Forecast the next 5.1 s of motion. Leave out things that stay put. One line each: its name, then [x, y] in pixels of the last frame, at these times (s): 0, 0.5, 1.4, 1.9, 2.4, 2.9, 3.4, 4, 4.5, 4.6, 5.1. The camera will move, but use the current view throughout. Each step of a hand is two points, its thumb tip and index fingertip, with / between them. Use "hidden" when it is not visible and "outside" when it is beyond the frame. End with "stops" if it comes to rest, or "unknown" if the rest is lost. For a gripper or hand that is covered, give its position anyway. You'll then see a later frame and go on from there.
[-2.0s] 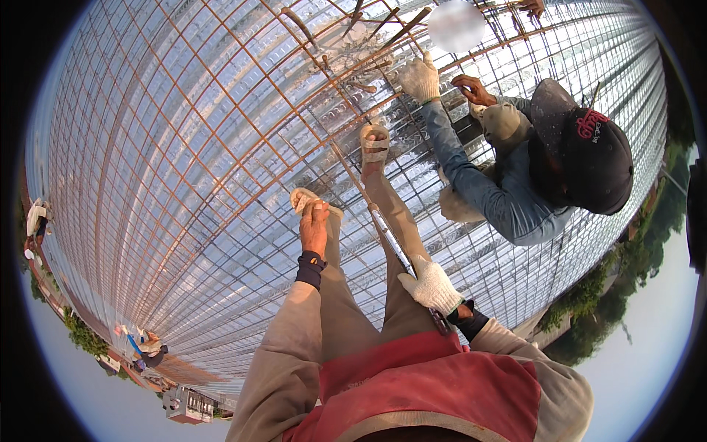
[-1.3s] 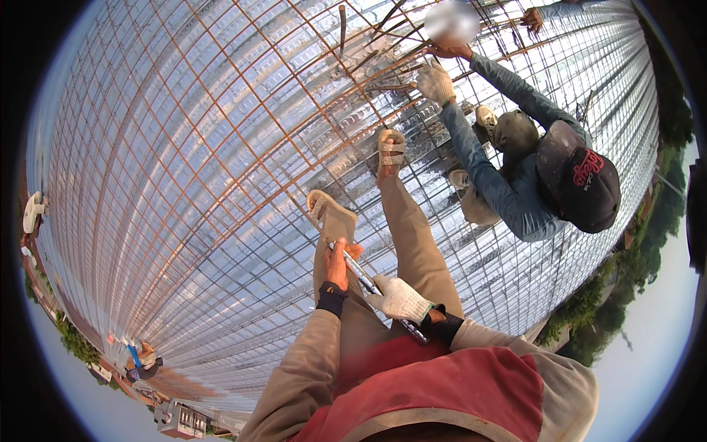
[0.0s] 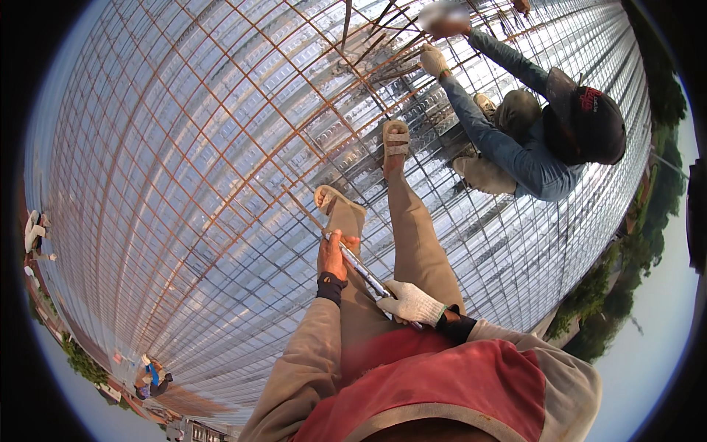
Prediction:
metal rebar bending tool with shiny pipe handle: [351, 260] [351, 256] [369, 252] [383, 246] [409, 207] [410, 207] [440, 193] [446, 158] [440, 151] stops
left hand: [337, 230]/[340, 235] [338, 228]/[341, 233] [353, 225]/[355, 230] [362, 220]/[363, 227] [348, 118]/[331, 111] [375, 44]/[369, 38] [375, 44]/[372, 39] [379, 43]/[375, 38] [333, 183]/[329, 179] [326, 214]/[325, 212] [325, 147]/[323, 144]
right hand: [380, 304]/[382, 299] [381, 303]/[384, 299] [405, 296]/[403, 291] [430, 290]/[422, 276] [447, 258]/[438, 252] [446, 258]/[437, 252] [482, 260]/[471, 249] [468, 211]/[462, 205] [463, 206]/[456, 201] stops

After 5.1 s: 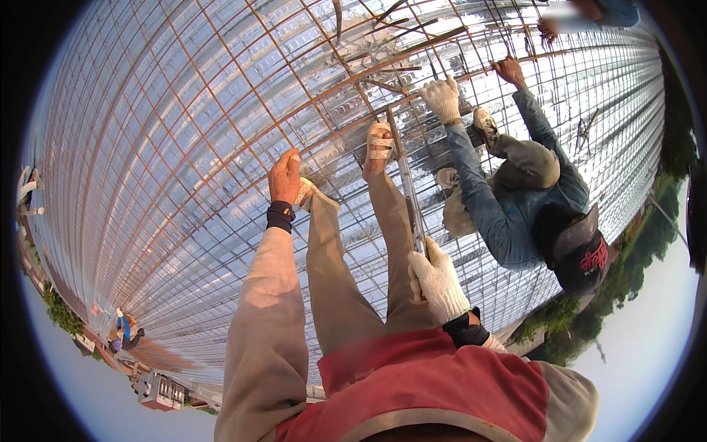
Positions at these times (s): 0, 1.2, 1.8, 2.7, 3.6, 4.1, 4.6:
metal rebar bending tool with shiny pipe handle: [408, 188] [425, 185] [422, 179] [414, 184] [358, 237] [339, 272] [331, 270]
left hand: [297, 153]/[297, 147] outside/[324, 0] [324, 0]/[328, 1] [338, 3]/[337, 6] [347, 241]/[356, 233] [330, 268]/[321, 274] [329, 263]/[324, 265]
right hand: [413, 255]/[412, 242] [429, 249]/[425, 250] [429, 249]/[421, 245] [423, 253]/[419, 251] [394, 286]/[394, 287] [392, 228]/[392, 215] [409, 242]/[414, 229]

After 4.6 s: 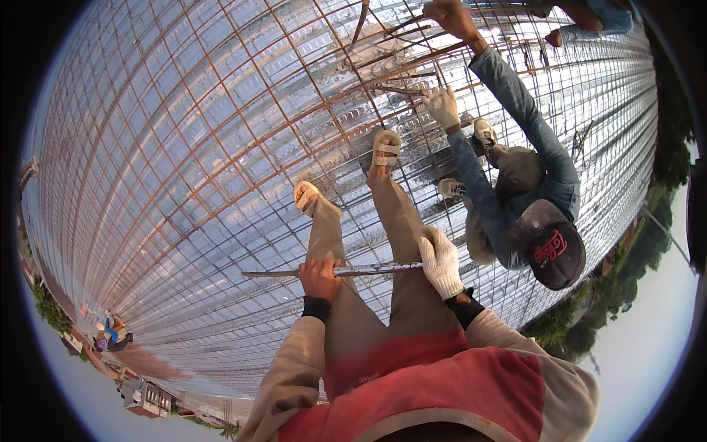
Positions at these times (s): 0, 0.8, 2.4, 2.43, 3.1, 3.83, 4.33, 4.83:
metal rebar bending tool with shiny pipe handle: [340, 271] [326, 267] [333, 270] [333, 271] [338, 268] [339, 266] [330, 260] [317, 255]
left hand: [337, 265]/[331, 267] [323, 265]/[322, 260] [332, 268]/[330, 263] [332, 269]/[331, 265] [336, 272]/[332, 263] [338, 271]/[332, 261] [326, 263]/[323, 258] [321, 257]/[319, 251]
right hand: [422, 241]/[425, 229] [412, 244]/[414, 234] [411, 202]/[415, 186] [410, 189]/[414, 171] [364, 11]/outside [354, 8]/outside [331, 130]/[335, 101] [362, 270]/[367, 258]

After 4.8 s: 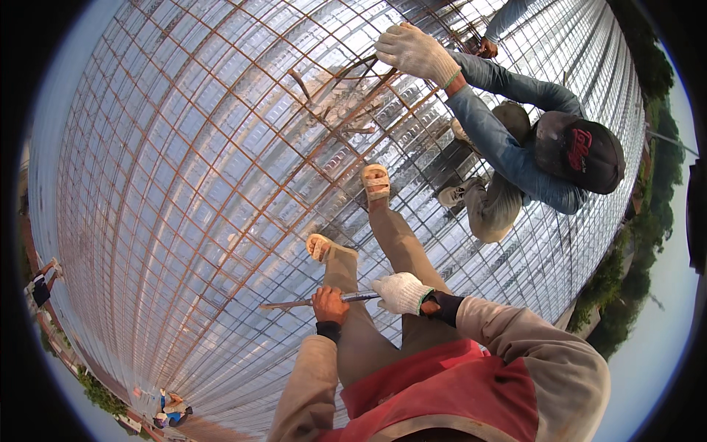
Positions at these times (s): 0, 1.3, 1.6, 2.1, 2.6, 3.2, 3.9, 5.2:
metal rebar bending tool with shiny pipe handle: [338, 298] [408, 213] [420, 215] [401, 205] [398, 193] [392, 190] stops
left hand: [343, 299]/[339, 294] [320, 227]/[320, 213] [274, 238]/[274, 231] [260, 217]/[253, 212] [234, 253]/[233, 261] [242, 263]/[239, 268] [247, 259]/[245, 262] [155, 256]/[154, 256]
right hand: [379, 302]/[381, 289] [439, 264]/[448, 265] [425, 265]/[431, 270] [405, 253]/[410, 256] [408, 229]/[413, 230] [348, 181]/[329, 174] [313, 74]/[304, 58] [351, 171]/[348, 160]

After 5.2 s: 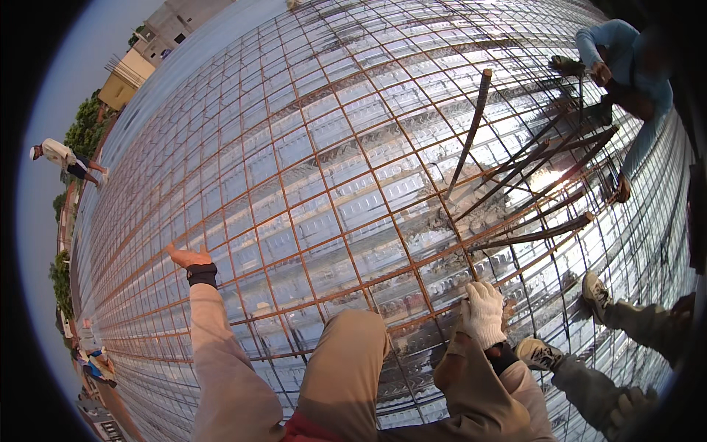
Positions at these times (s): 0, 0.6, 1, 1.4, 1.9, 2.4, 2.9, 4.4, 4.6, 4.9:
left hand: [168, 244]/[171, 246] [271, 263]/[267, 262] [337, 266]/[331, 269] [370, 273]/[362, 274] [375, 292]/[363, 287] [369, 289]/[357, 290] [359, 283]/[349, 284] [360, 286]/[351, 279] [365, 287]/[359, 272] [385, 270]/[376, 260]
right hand: [466, 305]/[468, 288] [464, 302]/[469, 294] [428, 263]/[427, 248] [437, 256]/[438, 242] [437, 263]/[433, 249] [418, 325]/[416, 314] [415, 324]/[414, 324] [431, 315]/[443, 307] [431, 317]/[443, 312] [426, 313]/[438, 307]

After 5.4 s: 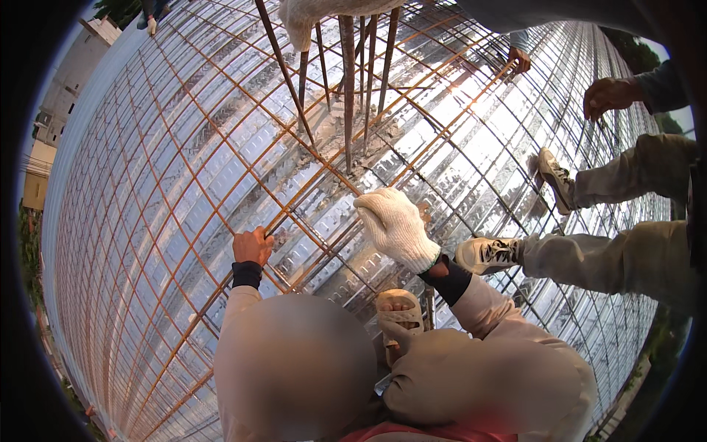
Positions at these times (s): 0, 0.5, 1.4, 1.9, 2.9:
left hand: [270, 238]/[260, 238] [277, 238]/[267, 237] [276, 239]/[269, 238] [277, 238]/[269, 237] [298, 235]/[291, 236]
right hand: [363, 212]/[360, 204] [423, 99]/[421, 93] outside outside [365, 40]/[362, 29]

